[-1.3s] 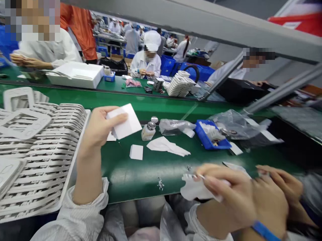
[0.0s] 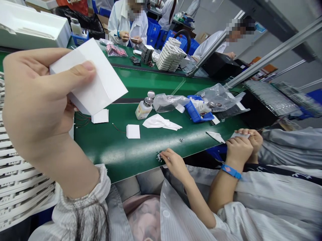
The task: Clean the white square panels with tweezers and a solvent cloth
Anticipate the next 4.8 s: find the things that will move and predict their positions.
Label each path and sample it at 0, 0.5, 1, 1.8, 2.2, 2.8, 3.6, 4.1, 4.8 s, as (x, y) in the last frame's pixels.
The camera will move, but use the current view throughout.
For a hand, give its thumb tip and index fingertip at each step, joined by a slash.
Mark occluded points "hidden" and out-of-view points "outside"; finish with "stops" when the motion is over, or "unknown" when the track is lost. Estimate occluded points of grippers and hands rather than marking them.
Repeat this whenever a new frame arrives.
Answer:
white square panel: (90, 77) (91, 78) (120, 126) (143, 159) (140, 160) (133, 166) (116, 150) (141, 147) hidden
small white wiping cloth: hidden hidden (179, 169) (188, 157) (162, 166) (164, 153) (173, 140) (187, 142) (194, 138)
left hand: (101, 71)/(88, 58) (103, 70)/(94, 59) (141, 118)/(135, 112) (152, 162)/(160, 158) (148, 163)/(155, 159) (144, 174)/(151, 170) (130, 153)/(130, 152) (153, 147)/(153, 144) unknown
right hand: (162, 154)/(159, 159) (165, 159)/(160, 157) (190, 163)/(194, 140) (184, 150)/(194, 127) (172, 154)/(154, 141) (178, 143)/(157, 138) (210, 141)/(185, 140) (194, 126)/(184, 133) (195, 123)/(186, 122)

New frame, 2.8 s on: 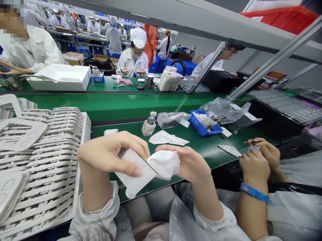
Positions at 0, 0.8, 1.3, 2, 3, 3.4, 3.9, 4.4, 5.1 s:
white square panel: (135, 171) (125, 161) (143, 159) hidden (150, 167) (154, 164) (150, 160) (145, 157) (146, 160)
small white wiping cloth: (164, 165) (168, 153) (180, 154) (185, 151) (170, 154) (171, 142) (173, 145) (165, 149) (167, 147)
left hand: (143, 177)/(149, 175) (134, 163)/(135, 163) (152, 159)/(153, 157) unknown
right hand: (173, 155)/(157, 152) (194, 152)/(180, 152) (182, 140)/(178, 147) (184, 138)/(179, 138) (174, 151)/(177, 150) (191, 157)/(174, 130) (186, 142)/(189, 127) (172, 152)/(167, 137) (174, 148)/(175, 136)

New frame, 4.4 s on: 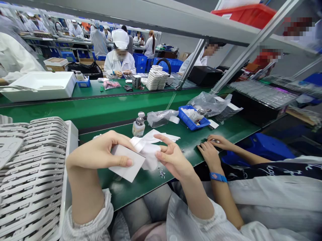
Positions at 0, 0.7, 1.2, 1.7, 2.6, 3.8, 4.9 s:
white square panel: (127, 163) (128, 166) (126, 163) (151, 195) (142, 169) (128, 156) (130, 155)
small white wiping cloth: (148, 151) (150, 149) (148, 146) (153, 148) (161, 152) (149, 146) (139, 150)
left hand: (135, 164)/(139, 159) (137, 168)/(138, 164) (134, 163)/(137, 160) (154, 201)/(160, 203) (144, 168)/(146, 171) (133, 152)/(132, 153) (131, 153)/(127, 153)
right hand: (155, 154)/(152, 138) (156, 150)/(159, 137) (151, 153)/(160, 144) unknown

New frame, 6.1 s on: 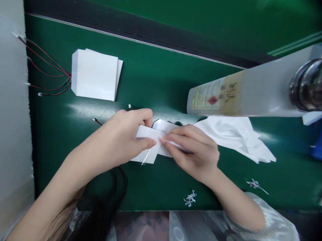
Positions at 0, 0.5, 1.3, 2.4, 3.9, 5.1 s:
white square panel: (147, 145) (147, 144) (147, 144) (146, 144) (146, 144) (152, 132)
small white wiping cloth: (176, 145) (183, 141) (180, 143) (188, 140) (176, 148) (177, 153)
left hand: (152, 140)/(145, 135) (149, 141)/(143, 135) (151, 141)/(145, 136) (150, 141)/(144, 137) (150, 141)/(145, 133) (155, 127)/(147, 123)
right hand: (165, 137)/(164, 139) (164, 135)/(165, 139) (167, 135)/(166, 137) (171, 131)/(168, 134) (165, 138)/(164, 140) (169, 148)/(166, 151)

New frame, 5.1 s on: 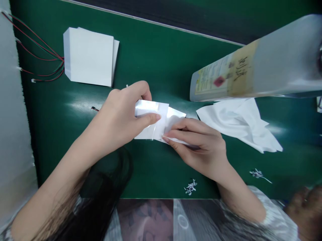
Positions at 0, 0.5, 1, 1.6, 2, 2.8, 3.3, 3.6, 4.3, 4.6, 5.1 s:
white square panel: (151, 120) (151, 120) (151, 121) (150, 121) (151, 121) (149, 124) (147, 125) (146, 126) (135, 156) hidden hidden
small white wiping cloth: (177, 141) (177, 141) (178, 144) (179, 134) (183, 140) (186, 127) hidden hidden hidden hidden hidden
left hand: (154, 116)/(146, 111) (155, 116)/(145, 110) (153, 116)/(146, 110) (154, 116)/(145, 110) (154, 118)/(145, 111) (153, 122)/(147, 113) (153, 123)/(147, 115) (153, 124)/(147, 114) (152, 155)/(144, 138) unknown
right hand: (169, 137)/(165, 140) (169, 137)/(164, 141) (172, 136)/(165, 145) (170, 129)/(163, 134) (167, 138)/(166, 145) (172, 119)/(166, 123) (180, 106)/(170, 110) (170, 114)/(163, 116) (174, 129)/(176, 121) unknown

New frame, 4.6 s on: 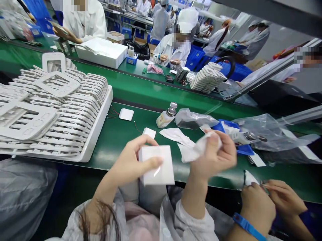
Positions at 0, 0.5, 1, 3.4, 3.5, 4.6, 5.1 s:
white square panel: (156, 165) (170, 196) (171, 194) (158, 175) (158, 175) (148, 178) (120, 119)
small white wiping cloth: (197, 149) (186, 181) hidden (182, 190) (181, 191) (167, 201) (189, 183)
left hand: (164, 158)/(155, 151) (179, 193)/(167, 177) (180, 191)/(172, 181) (166, 166)/(156, 163) (166, 166)/(156, 163) (151, 166)/(148, 168) (130, 136)/(129, 120)
right hand: (209, 136)/(208, 132) (190, 174)/(177, 180) (184, 169)/(178, 184) (182, 173)/(170, 163) unknown

